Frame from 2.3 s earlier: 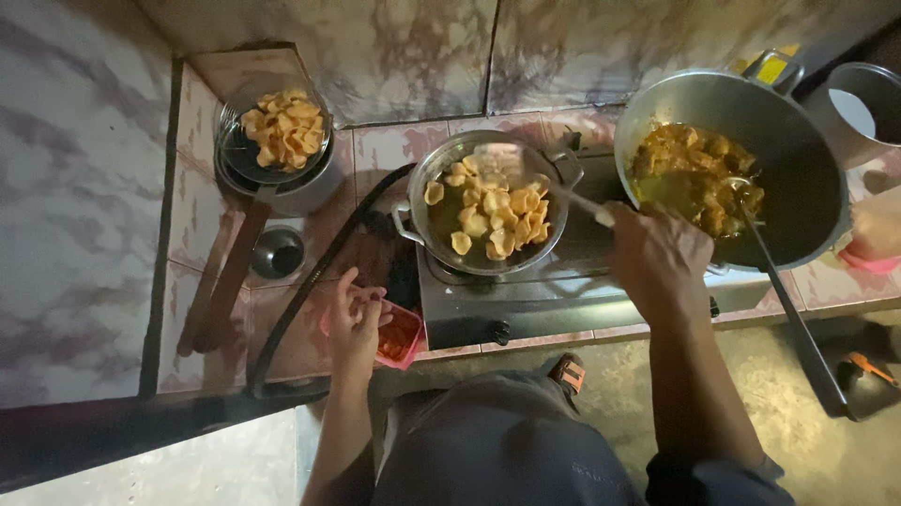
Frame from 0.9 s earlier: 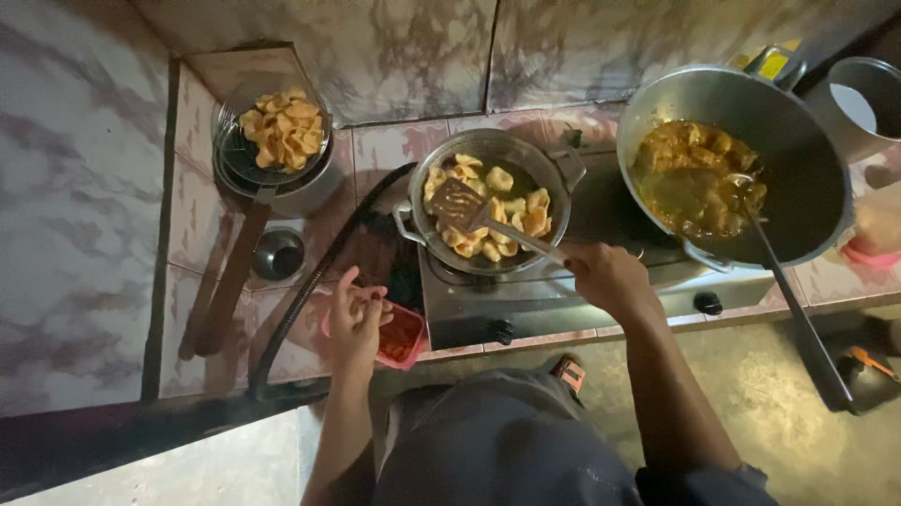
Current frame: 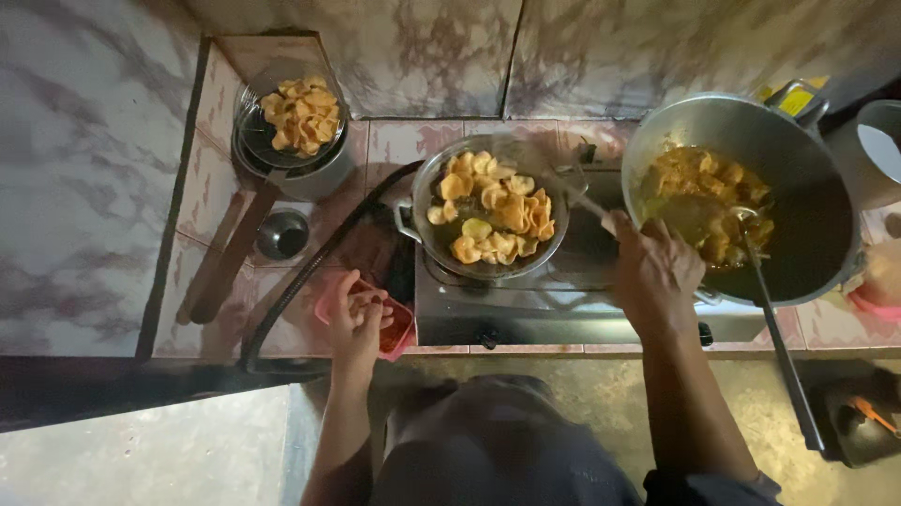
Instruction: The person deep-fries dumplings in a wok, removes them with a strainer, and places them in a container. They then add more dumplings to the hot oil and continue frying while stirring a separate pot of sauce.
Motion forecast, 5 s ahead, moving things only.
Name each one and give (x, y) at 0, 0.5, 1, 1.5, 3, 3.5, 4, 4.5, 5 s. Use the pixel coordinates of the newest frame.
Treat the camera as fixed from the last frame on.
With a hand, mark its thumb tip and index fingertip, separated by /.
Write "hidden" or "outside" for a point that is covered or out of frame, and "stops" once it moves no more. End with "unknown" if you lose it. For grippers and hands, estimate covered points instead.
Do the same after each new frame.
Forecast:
slotted metal spatula with white grip: (574, 195) (546, 238) (542, 247) (552, 229) (531, 239) (529, 225) (550, 243) (527, 228) (458, 188)
left hand: (377, 300)/(358, 274) (397, 315)/(379, 285) (391, 293)/(377, 266) (368, 280)/(354, 248) (366, 274)/(357, 246) (360, 274)/(349, 245) (364, 275)/(353, 244) (358, 274)/(349, 244) (235, 282)/(201, 240)
right hand: (633, 245)/(615, 217) (605, 270)/(594, 256) (622, 295)/(608, 275) (610, 283)/(596, 264) (587, 289)/(587, 282) (578, 277)/(567, 256) (590, 292)/(591, 278) (578, 305)/(581, 275) (491, 249)/(478, 214)

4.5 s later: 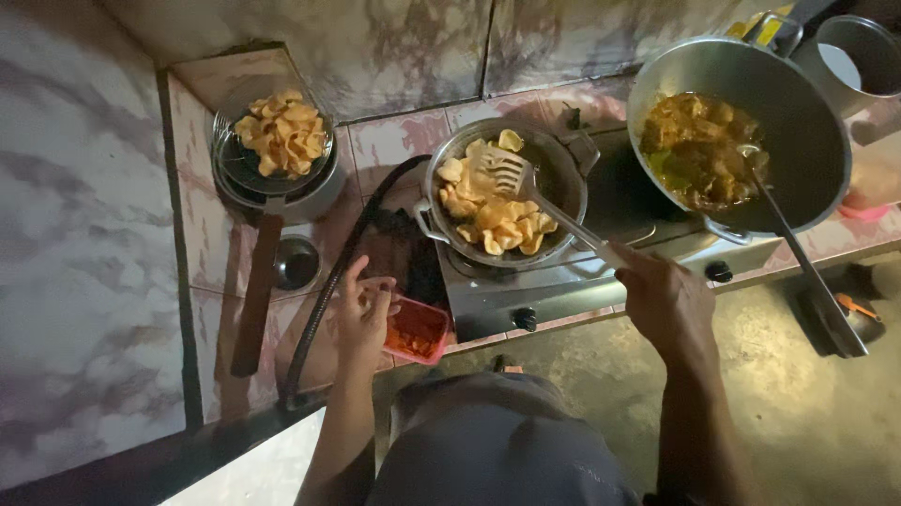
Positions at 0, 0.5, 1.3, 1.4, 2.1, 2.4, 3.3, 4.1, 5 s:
slotted metal spatula with white grip: (552, 209) (488, 184) (235, 240) (232, 248) (283, 255) (281, 254) (269, 232) (528, 189) outside
wire strainer with wooden handle: (272, 221) (272, 221) (248, 230) (247, 232) (275, 233) (275, 232) (266, 215) (294, 201) (774, 213)
batch of orange fried crackers: (282, 134) (282, 134) (258, 128) (259, 129) (263, 136) (262, 134) (254, 128) (293, 99) (816, 86)
left hand: (386, 289)/(369, 260) (261, 325)/(216, 290) (240, 328)/(251, 309) (246, 331)/(255, 312) (270, 348)/(283, 337) (274, 352)/(290, 341) (284, 291)/(302, 286) (300, 246)/(312, 262) (799, 270)/(804, 263)
right hand: (619, 274)/(615, 245) (534, 238)/(515, 206) (260, 338)/(217, 315) (254, 348)/(205, 319) (351, 342)/(320, 293) (371, 329)/(337, 296) (288, 292)/(275, 261) (544, 278)/(553, 246) outside

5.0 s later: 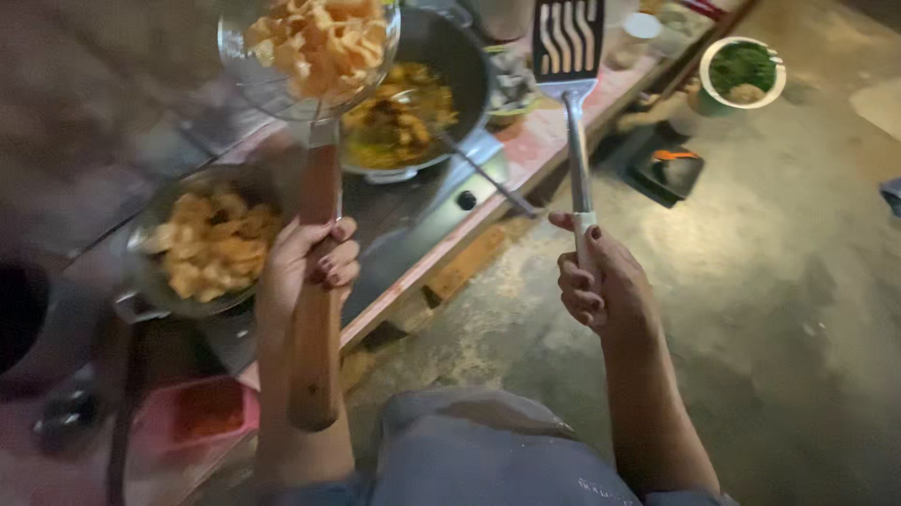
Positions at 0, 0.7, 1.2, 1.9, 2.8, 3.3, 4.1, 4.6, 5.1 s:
slotted metal spatula with white grip: (576, 138) (709, 66) outside outside outside outside outside outside (390, 118)
wire strainer with wooden handle: (322, 176) (539, 99) (578, 44) (604, 35) (622, 46) (634, 40) (609, 33) (555, 83) (354, 434)
batch of orange fried crackers: (318, 42) (514, 40) (521, 3) (546, 10) (573, 27) (583, 38) (583, 38) (583, 38) hidden
left hand: (323, 225)/(328, 216) (533, 149)/(540, 141) (606, 90)/(585, 81) (661, 73)/(619, 66) (675, 82)/(640, 65) (680, 81)/(650, 56) (664, 72)/(632, 66) (634, 139)/(614, 127) (478, 442)/(417, 440)
right hand: (602, 225)/(557, 217) (712, 125)/(675, 125) (672, 33)/(660, 31) outside (655, 19)/outside (657, 15)/outside (688, 17)/(686, 2) (632, 64)/(622, 59) (461, 119)/(443, 103)

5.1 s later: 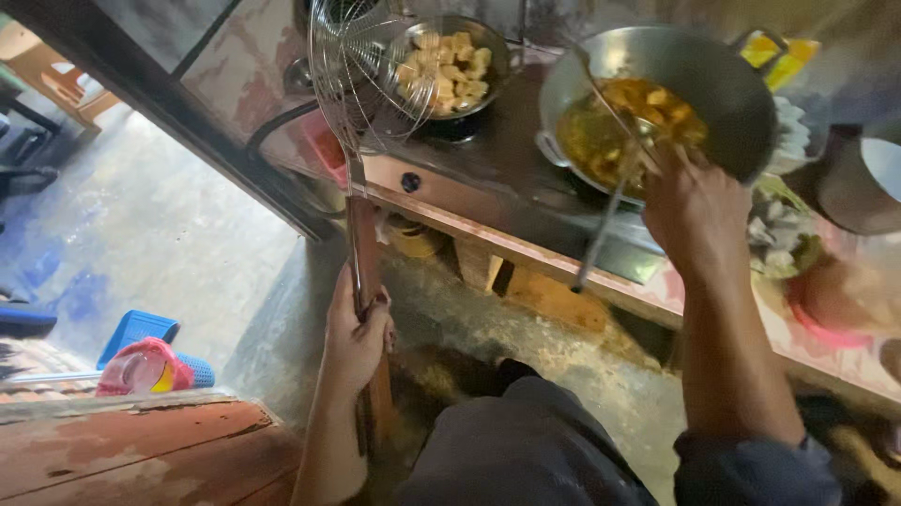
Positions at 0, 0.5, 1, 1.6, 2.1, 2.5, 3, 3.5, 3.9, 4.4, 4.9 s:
slotted metal spatula with white grip: (617, 119) (463, 95) (496, 22) (498, 11) (469, 7) (459, 55) (469, 30) (457, 42) (457, 32) (495, 22) (485, 105)
wire strainer with wooden handle: (359, 200) (339, 103) (361, 81) (374, 74) (373, 83) (382, 101) (376, 94) (378, 97) (380, 93) (391, 98) (390, 92)
batch of golden fried crackers: (443, 72) (443, 72) (458, 73) (471, 86) (467, 108) (468, 110) (466, 106) (462, 103) (466, 95) (491, 113) (486, 102)
left hand: (382, 297)/(370, 250) (348, 183)/(327, 144) (353, 134)/(343, 96) (350, 114)/(363, 102) (345, 119)/(357, 119) (361, 134)/(366, 140) (351, 132)/(353, 133) (351, 131)/(352, 138) (352, 126)/(361, 126) (362, 122)/(366, 127) (355, 123)/(356, 126)
right hand: (654, 179)/(661, 157) (512, 109)/(516, 109) (526, 54)/(530, 52) (511, 41)/(519, 36) (484, 22)/(496, 19) (474, 16)/(491, 5) outside outside outside (496, 67)/(511, 33) (479, 159)/(487, 130)

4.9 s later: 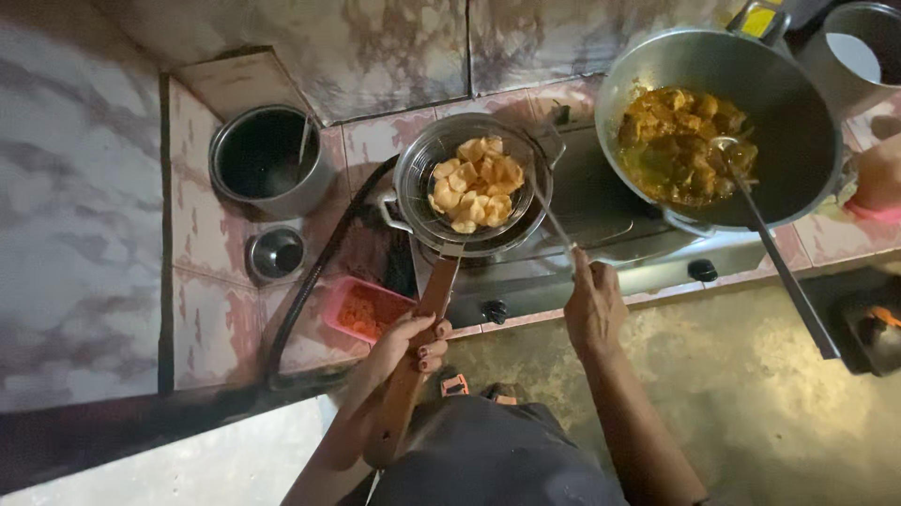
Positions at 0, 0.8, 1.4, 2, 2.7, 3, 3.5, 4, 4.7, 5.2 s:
slotted metal spatula with white grip: (550, 218) (572, 201) (598, 191) (593, 217) (562, 207) (559, 214) (587, 207) (602, 172) (308, 201) (261, 204)
wire strainer with wooden handle: (446, 261) (444, 279) (429, 260) (421, 251) (404, 256) (402, 257) (401, 252) (399, 251) (264, 216) (272, 214)
batch of golden fried crackers: (476, 184) (474, 191) (472, 181) (469, 173) (449, 160) (441, 170) (440, 166) (443, 165) (251, 134) (247, 129)
left hand: (430, 319)/(434, 321) (429, 344)/(439, 340) (400, 319)/(413, 314) (388, 311)/(402, 305) (379, 318)/(395, 306) (381, 318)/(392, 311) (377, 308)/(390, 299) (374, 306)/(379, 311) (272, 261)/(277, 258) (281, 253)/(290, 243)
right hand: (580, 276)/(578, 246) (602, 285)/(604, 259) (592, 292)/(606, 270) (585, 302)/(598, 283) (634, 199)/(649, 208) (640, 197)/(652, 202) (670, 219)/(680, 212) (640, 237)/(650, 219) (342, 236)/(328, 204) (309, 266)/(295, 226)

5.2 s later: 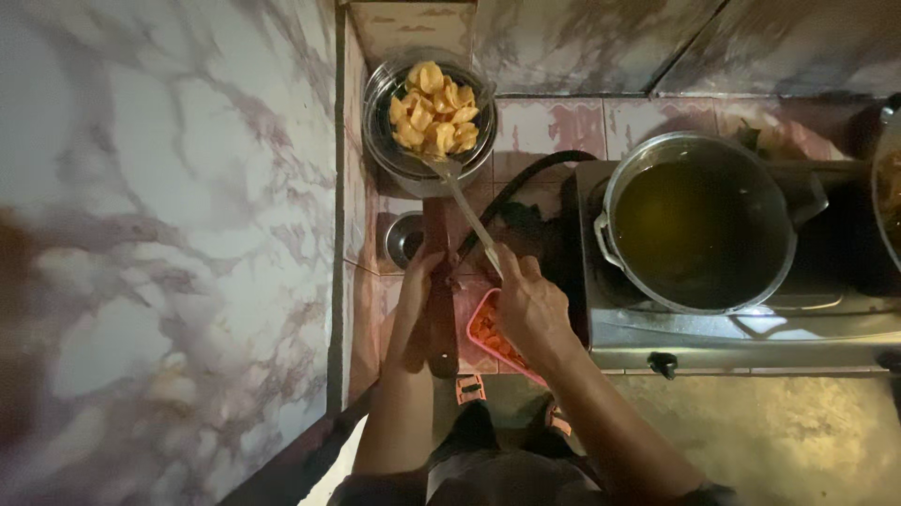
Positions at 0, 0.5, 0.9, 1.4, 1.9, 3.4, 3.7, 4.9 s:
slotted metal spatula with white grip: (467, 211) (429, 217) (419, 226) (418, 236) (405, 232) (429, 164) (434, 145) (480, 170)
wire strainer with wooden handle: (435, 208) (432, 193) (427, 189) (427, 183) (426, 185) (421, 183) (413, 186) (449, 185)
batch of golden fried crackers: (434, 110) (434, 96) (438, 84) (434, 84) (447, 92) (456, 85) (454, 95) (499, 116)
left hand: (439, 253)/(445, 242) (422, 249)/(441, 245) (415, 255)/(440, 253) (398, 268)/(432, 264) (372, 280)/(397, 277) (384, 263)/(405, 264) (380, 273)/(401, 271) (786, 406)/(789, 429)
right hand: (511, 291)/(502, 243) (427, 302)/(436, 249) (406, 304)/(420, 251) (416, 310)/(425, 260) (390, 307)/(389, 262) (443, 227)/(450, 195) (446, 190)/(441, 181) outside

